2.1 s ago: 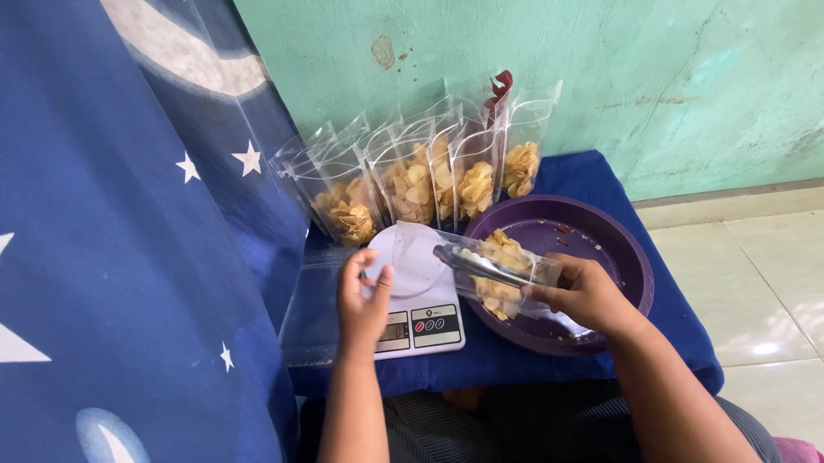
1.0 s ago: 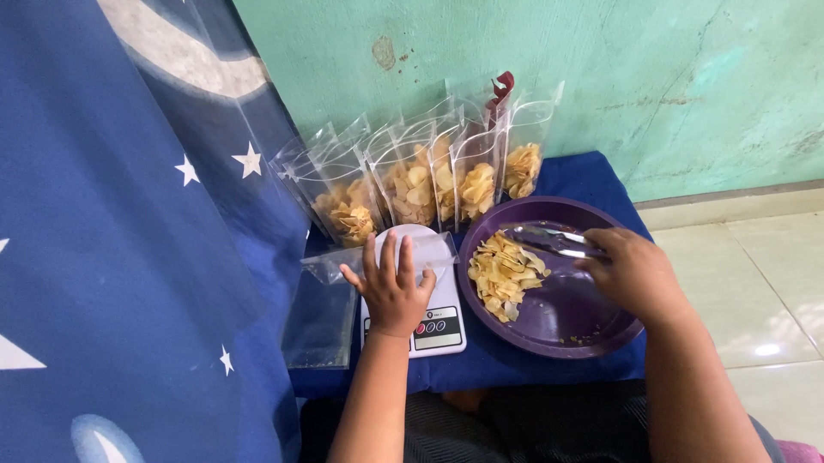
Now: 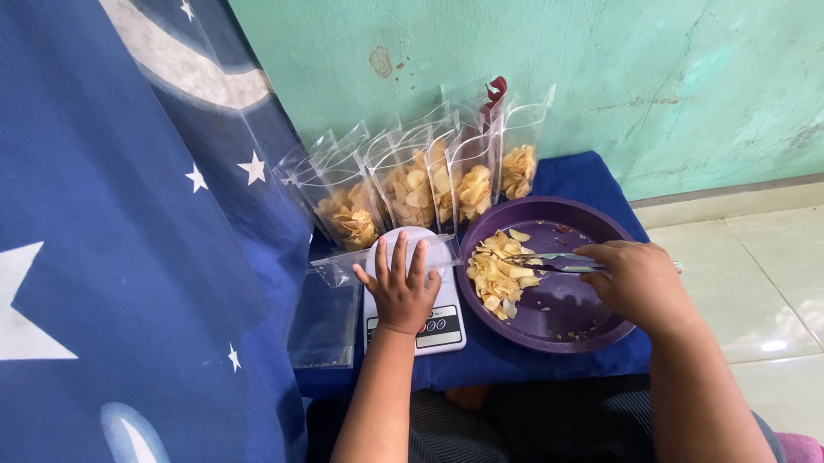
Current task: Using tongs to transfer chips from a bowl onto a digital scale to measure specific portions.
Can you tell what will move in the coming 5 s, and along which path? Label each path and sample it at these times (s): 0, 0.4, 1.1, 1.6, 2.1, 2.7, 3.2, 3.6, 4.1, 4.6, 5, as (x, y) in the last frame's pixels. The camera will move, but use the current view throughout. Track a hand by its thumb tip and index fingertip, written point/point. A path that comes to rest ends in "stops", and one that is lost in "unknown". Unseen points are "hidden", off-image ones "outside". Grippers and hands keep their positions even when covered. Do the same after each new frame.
metal tongs: (582, 264) (553, 262) (566, 238) (580, 246) (599, 259) (567, 258) (522, 258) (516, 251) (553, 234) (551, 241) (560, 246)
clear plastic zip pouch: (385, 262) (389, 263) (369, 270) (376, 262) (375, 257) (374, 258) (378, 258) (365, 265) (365, 261) (370, 260) (373, 259)
left hand: (430, 264)/(423, 241) (432, 267)/(424, 244) (411, 260)/(358, 257) (421, 256)/(396, 240) (417, 254)/(398, 237) (418, 256)/(399, 236) (420, 259)/(404, 237) (412, 255)/(368, 244) (404, 257)/(390, 237) (410, 256)/(388, 234) (411, 257)/(390, 234)
right hand: (592, 280)/(585, 251) (566, 285)/(566, 252) (577, 262)/(587, 227) (588, 264)/(592, 246) (603, 283)/(605, 245) (576, 277)/(573, 253) (537, 277)/(535, 248) (515, 275)/(518, 238) (550, 258)/(572, 232) (549, 265)/(570, 239) (560, 269)/(574, 236)

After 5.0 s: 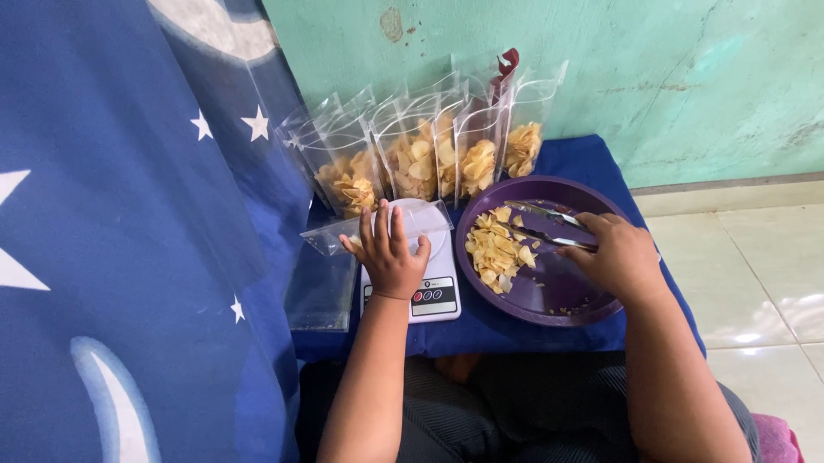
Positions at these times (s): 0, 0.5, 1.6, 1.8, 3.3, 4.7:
metal tongs: (566, 229) (583, 222) (562, 234) (554, 231) (592, 252) (570, 223)
left hand: (416, 230)/(398, 204) (416, 228)/(401, 202) (424, 230)/(410, 203) (427, 232)/(415, 205) (422, 230)/(397, 200) (416, 225)/(372, 206)
right hand: (565, 252)/(582, 220) (585, 240)/(584, 206) (566, 250)/(567, 225) (559, 251)/(562, 225) (606, 278)/(593, 234) (578, 246)/(573, 208)

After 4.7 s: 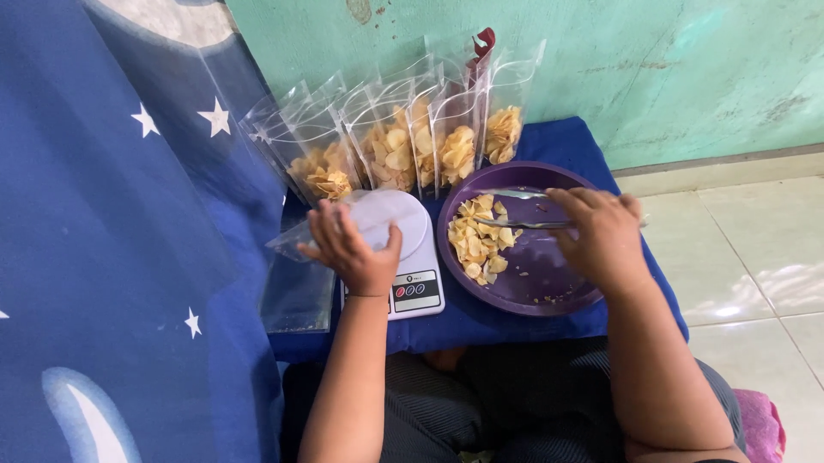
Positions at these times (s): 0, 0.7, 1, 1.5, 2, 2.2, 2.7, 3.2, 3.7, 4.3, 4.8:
metal tongs: (547, 210) (571, 224) (569, 213) (533, 214) (506, 224) (532, 201) (551, 224) (534, 221) (558, 219) (540, 216) (501, 223)
clear plastic zip pouch: (342, 228) (348, 222) (348, 222) (362, 222) (358, 227) (330, 227) (343, 223) (348, 223) (348, 222) (350, 220) (360, 220)
left hand: (391, 219)/(343, 202) (400, 220)/(365, 195) (400, 220)/(366, 195) (409, 225)/(387, 196) (414, 225)/(376, 200) (377, 217)/(308, 214) (396, 214)/(344, 198) (396, 215)/(348, 197) (397, 216)/(350, 196) (401, 219)/(367, 194) (414, 223)/(383, 197)
right hand: (556, 232)/(549, 194) (591, 233)/(562, 215) (581, 227)/(570, 202) (544, 235)/(543, 205) (504, 246)/(507, 205) (537, 230)/(549, 187) (569, 248)/(574, 228) (544, 243)/(554, 225) (567, 240)/(568, 209) (551, 236)/(550, 211) (509, 243)/(513, 210)

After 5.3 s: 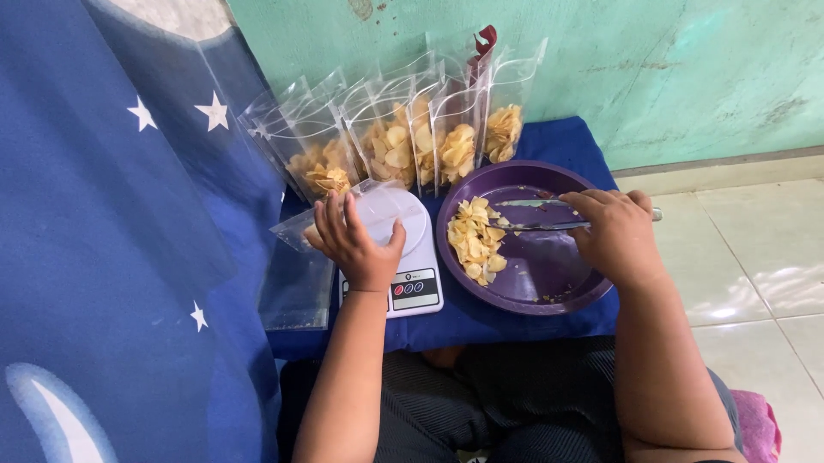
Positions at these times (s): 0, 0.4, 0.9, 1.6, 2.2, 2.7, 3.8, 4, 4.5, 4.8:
metal tongs: (563, 215) (555, 225) (545, 215) (542, 202) (555, 222) (553, 224) (489, 228) (500, 217) (556, 218) (556, 218)
clear plastic zip pouch: (344, 219) (346, 219) (346, 218) (329, 226) (341, 220) (344, 221) (363, 218) (350, 223) stops
left hand: (396, 214)/(351, 192) (400, 213)/(355, 191) (401, 215)/(361, 193) (390, 214)/(326, 204) (395, 220)/(361, 195) (396, 219)/(364, 195) (409, 225)/(388, 197) (402, 221)/(365, 198) stops
right hand: (573, 234)/(564, 201) (560, 243)/(552, 215) (559, 236)/(556, 210) (550, 224)/(549, 188) (569, 239)/(562, 215) (564, 245)/(559, 216) (496, 255)/(499, 227) (509, 248)/(514, 215) (565, 233)/(561, 208) (562, 232)/(560, 211)

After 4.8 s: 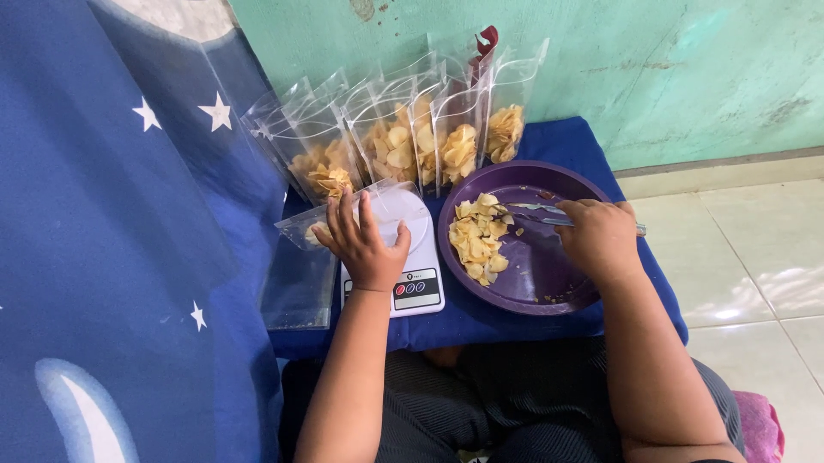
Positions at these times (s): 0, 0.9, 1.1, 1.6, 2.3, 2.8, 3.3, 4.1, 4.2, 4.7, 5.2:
metal tongs: (556, 216) (512, 209) (553, 210) (559, 223) (529, 215) (469, 223) (486, 215) (494, 248) (481, 248) (452, 243) (528, 219)
left hand: (401, 218)/(367, 192) (402, 219)/(367, 195) (398, 216)/(359, 193) (399, 217)/(364, 192) (401, 220)/(369, 190) (405, 225)/(385, 191) (408, 225)/(388, 189) (394, 212)/(330, 202) (394, 211)/(332, 200) (391, 213)/(333, 199) (393, 212)/(341, 196)
right hand: (563, 230)/(560, 209) (516, 237)/(525, 209) (558, 234)/(569, 213) (575, 239)/(585, 235) (551, 231)/(553, 244) (489, 239)/(490, 237) (492, 240)/(498, 203) (506, 258)/(501, 236) (493, 252)/(488, 237) (471, 236)/(468, 236) (543, 231)/(536, 208)

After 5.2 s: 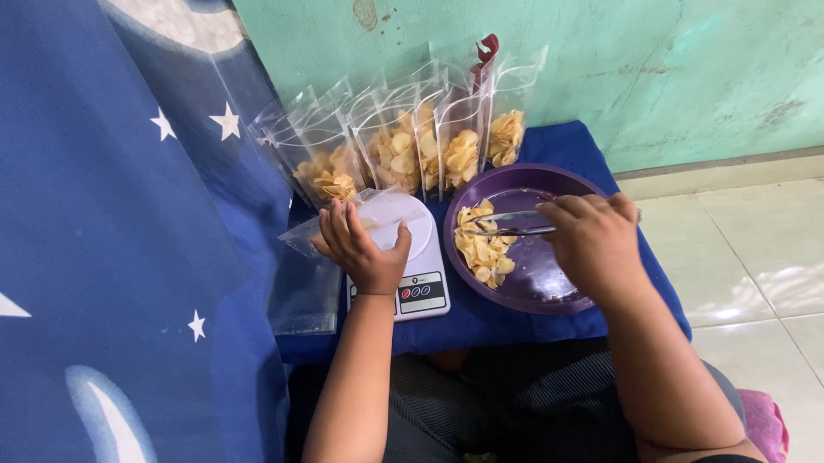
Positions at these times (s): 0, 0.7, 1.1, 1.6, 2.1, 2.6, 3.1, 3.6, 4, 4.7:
metal tongs: (534, 223) (540, 238) (540, 242) (542, 224) (498, 222) (504, 223) (530, 216) stops
clear plastic zip pouch: (353, 225) (364, 223) (365, 223) (368, 223) (375, 223) (369, 226) (360, 228) (325, 190) (355, 190) (366, 194)
left hand: (402, 216)/(352, 200) (415, 226)/(388, 196) (417, 229)/(394, 196) (418, 231)/(400, 196) (427, 234)/(407, 198) (425, 231)/(401, 198) (422, 225)/(375, 203) (359, 179)/(271, 180) (402, 208)/(317, 179) (298, 241)/(295, 227)
right hand: (550, 234)/(542, 211) (567, 245)/(579, 256) (569, 245)/(574, 258) (568, 232)/(571, 248) (523, 234)/(522, 239) (508, 246)/(515, 210) (541, 238)/(555, 216) stops

